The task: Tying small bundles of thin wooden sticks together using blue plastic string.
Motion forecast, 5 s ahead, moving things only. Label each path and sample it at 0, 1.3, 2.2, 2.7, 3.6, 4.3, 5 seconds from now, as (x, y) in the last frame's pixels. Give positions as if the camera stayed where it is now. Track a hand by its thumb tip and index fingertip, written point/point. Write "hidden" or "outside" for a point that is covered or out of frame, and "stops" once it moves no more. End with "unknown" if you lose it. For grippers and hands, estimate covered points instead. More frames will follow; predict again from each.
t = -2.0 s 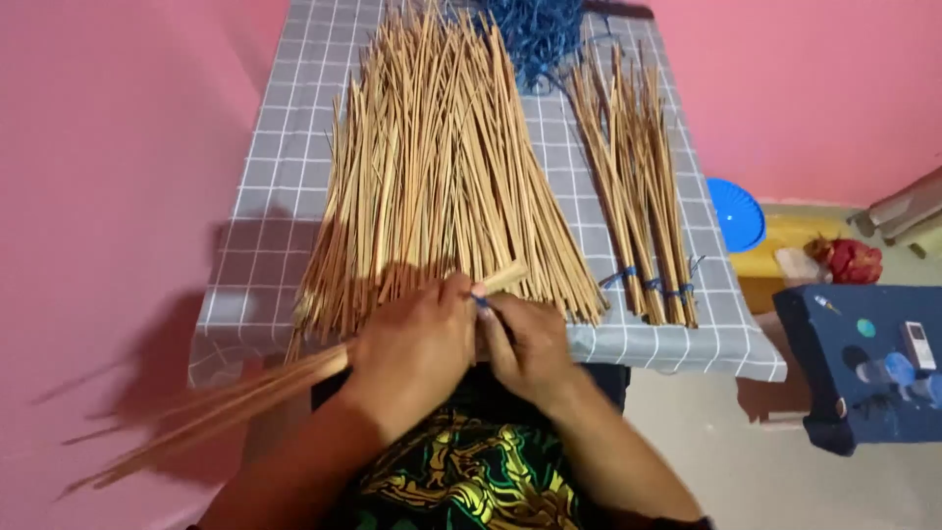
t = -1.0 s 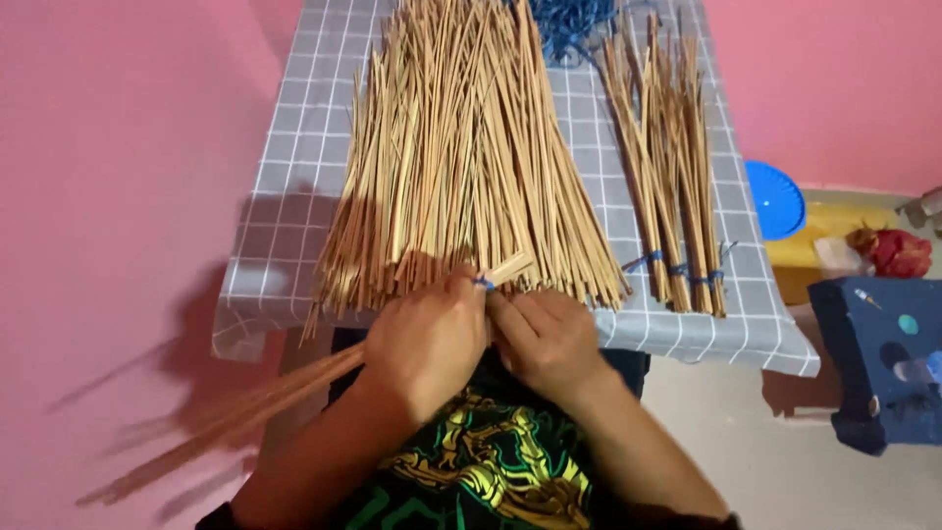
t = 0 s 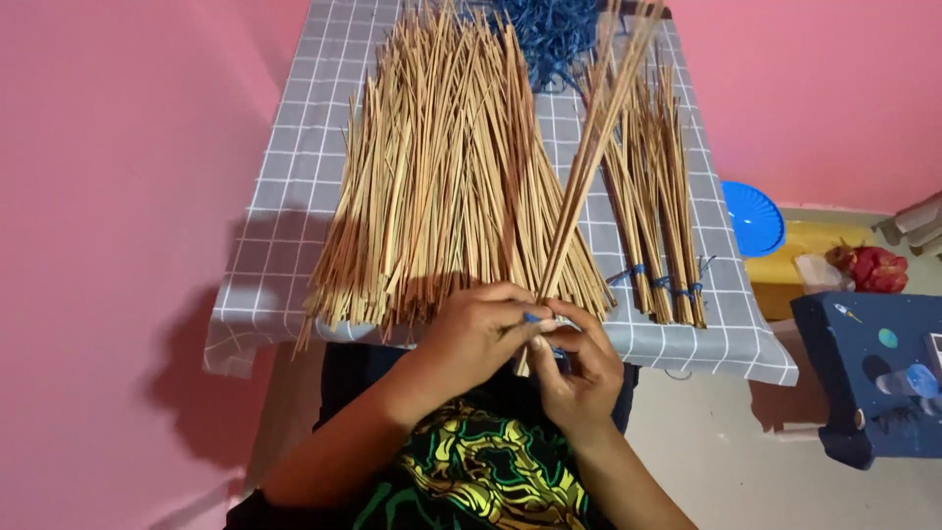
stick bundle tied with blue string: (583, 177) (486, 214) (496, 219) (487, 229) (492, 223) (493, 217) (495, 215)
left hand: (547, 330)/(557, 317) (492, 318)/(495, 313) (486, 332)/(465, 318) (481, 332)/(465, 307) (474, 340)/(483, 330) (471, 328)/(485, 318) (467, 326)/(480, 310)
right hand: (536, 333)/(540, 336) (514, 326)/(532, 300) (504, 327)/(496, 327) (498, 329)/(495, 331) (485, 329)/(475, 329) (483, 325)/(477, 314) (475, 329)/(469, 321)

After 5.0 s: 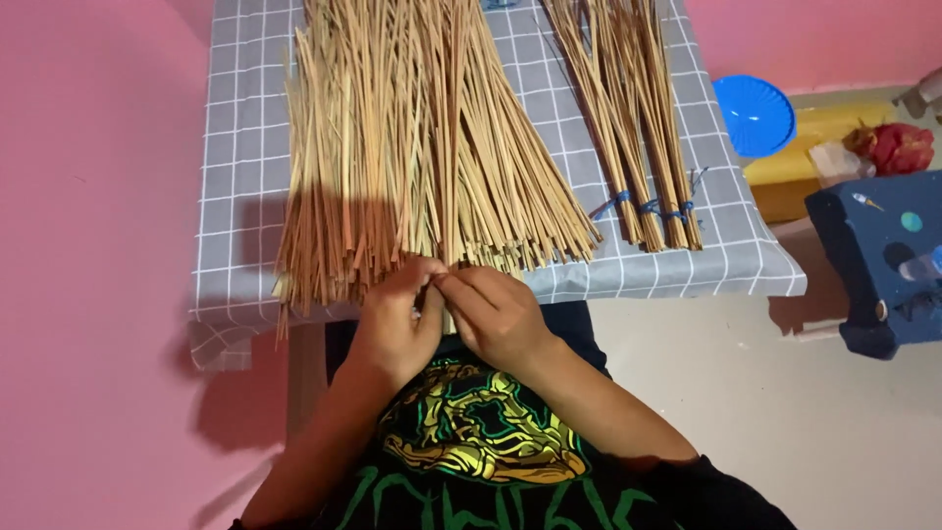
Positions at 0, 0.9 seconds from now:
left hand: (438, 287)/(449, 268) (433, 270)/(429, 256)
right hand: (446, 289)/(438, 282) (463, 301)/(457, 303)

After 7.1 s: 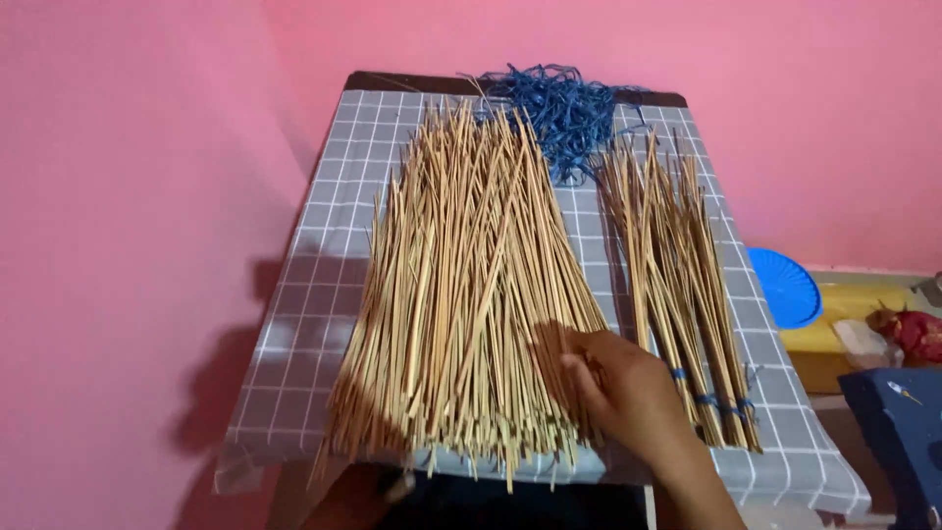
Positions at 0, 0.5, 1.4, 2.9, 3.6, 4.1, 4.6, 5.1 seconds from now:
untied bunch of thin wooden sticks: hidden hidden (328, 225) (752, 194) (710, 192) (808, 415) (636, 318) (848, 419)
left hand: (417, 501)/(399, 468) (381, 300)/(355, 335) (341, 285)/(368, 269) (303, 360)/(309, 363) (335, 343)/(347, 334) (473, 433)/(486, 411) (528, 465)/(548, 445) (330, 390)/(327, 376)
right hand: (568, 360)/(566, 339) (574, 405)/(567, 375) (568, 414)/(561, 397) (619, 400)/(612, 424) (597, 406)/(591, 425) (604, 384)/(580, 389) (502, 471)/(498, 474) (708, 404)/(701, 415)

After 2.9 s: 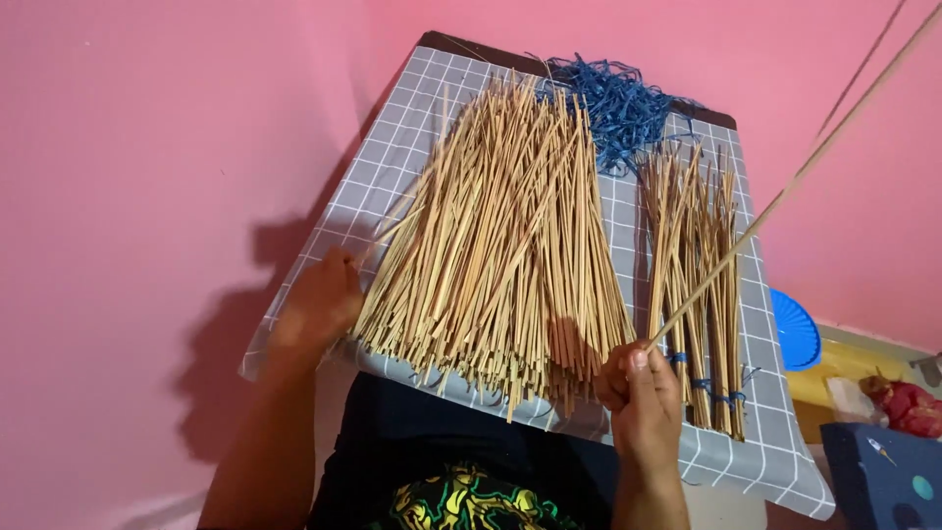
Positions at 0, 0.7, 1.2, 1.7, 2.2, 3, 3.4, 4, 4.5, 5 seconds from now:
untied bunch of thin wooden sticks: (795, 184) (756, 179) (806, 376) (668, 274) (835, 418) (898, 428) (813, 426) (822, 369) (799, 286) (815, 320)
left hand: (352, 268)/(354, 275) (391, 252)/(400, 249) (502, 349)/(514, 337) (548, 380)/(568, 369) (377, 292)/(376, 281) (357, 278)/(355, 288) (413, 324)/(433, 333) (385, 262)/(382, 284) (394, 283)/(387, 287) (390, 279)/(380, 289)
right hand: (633, 353)/(622, 373) (612, 355)/(602, 373) (626, 330)/(603, 331) (519, 390)/(512, 395) (706, 390)/(697, 398) (754, 390)/(725, 420) (645, 379)/(650, 364) (748, 330)/(718, 343) (639, 327)/(608, 338) (642, 340)/(612, 351)

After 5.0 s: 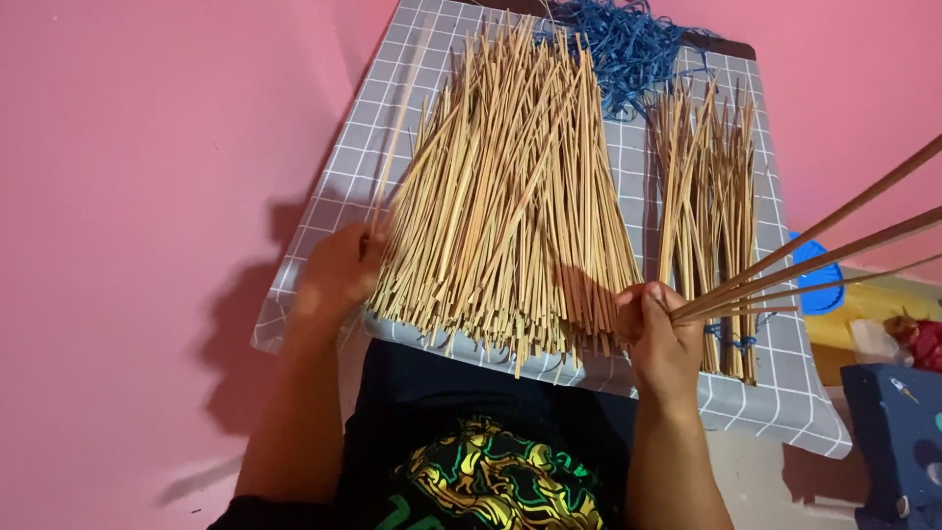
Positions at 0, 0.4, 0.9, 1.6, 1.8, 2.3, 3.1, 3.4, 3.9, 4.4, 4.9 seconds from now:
untied bunch of thin wooden sticks: (832, 253) (823, 273) (843, 320) (709, 141) (817, 195) (822, 213) (801, 312) (829, 271) (824, 230) (792, 295) (781, 225)
left hand: (386, 240)/(379, 252) (395, 296)/(409, 284) (415, 279)/(420, 263) (392, 245)/(383, 250) (394, 250)/(387, 253) (365, 234)/(360, 241) (398, 284)/(413, 265) (361, 257)/(349, 268) (315, 261)/(314, 248) (475, 310)/(484, 284) (352, 281)/(333, 302)
right hand: (648, 287)/(617, 300) (635, 297)/(605, 292) (779, 292)/(751, 290) (613, 279)/(602, 292) (641, 270)/(625, 284) (644, 280)/(620, 296) (715, 275)/(669, 282) (720, 253)/(690, 277) (665, 271)/(651, 282) (672, 267)/(622, 284) (646, 261)/(635, 289)

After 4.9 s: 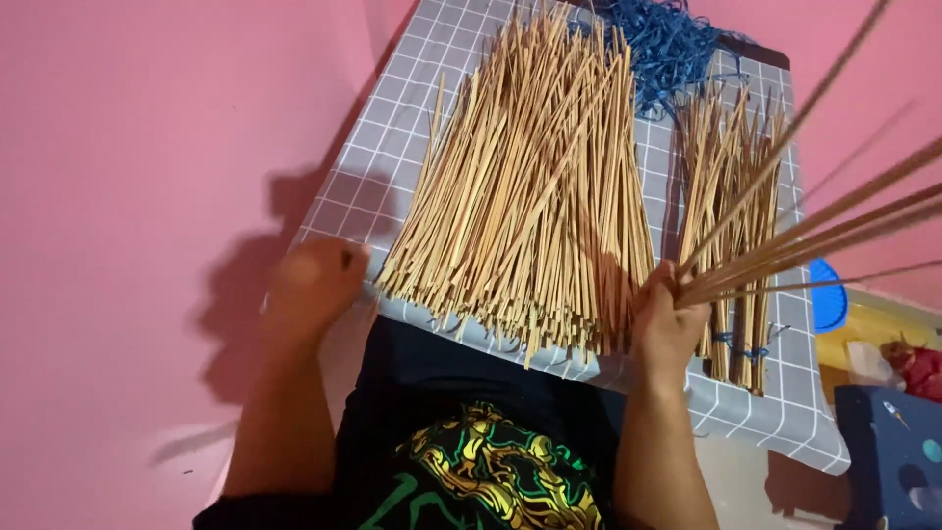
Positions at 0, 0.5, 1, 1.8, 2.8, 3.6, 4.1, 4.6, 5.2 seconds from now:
untied bunch of thin wooden sticks: (817, 236) (822, 227) (835, 261) (845, 322) (878, 289) (572, 134) (487, 127) (445, 144) (414, 155)
left hand: (367, 256)/(346, 276) (343, 306)/(346, 320) (320, 287)/(322, 293) (500, 311)/(505, 320) (548, 342)/(562, 329) (594, 256)/(572, 288) (530, 217)/(543, 270) (524, 215)/(517, 263) (520, 227)/(516, 262)
right hand: (671, 260)/(657, 288) (667, 262)/(644, 292) (685, 265)/(659, 291) (665, 263)/(646, 256) (714, 268)/(666, 271) (501, 343)/(506, 346) (527, 330)/(522, 315) (539, 330)/(526, 306) (543, 324)/(528, 304)

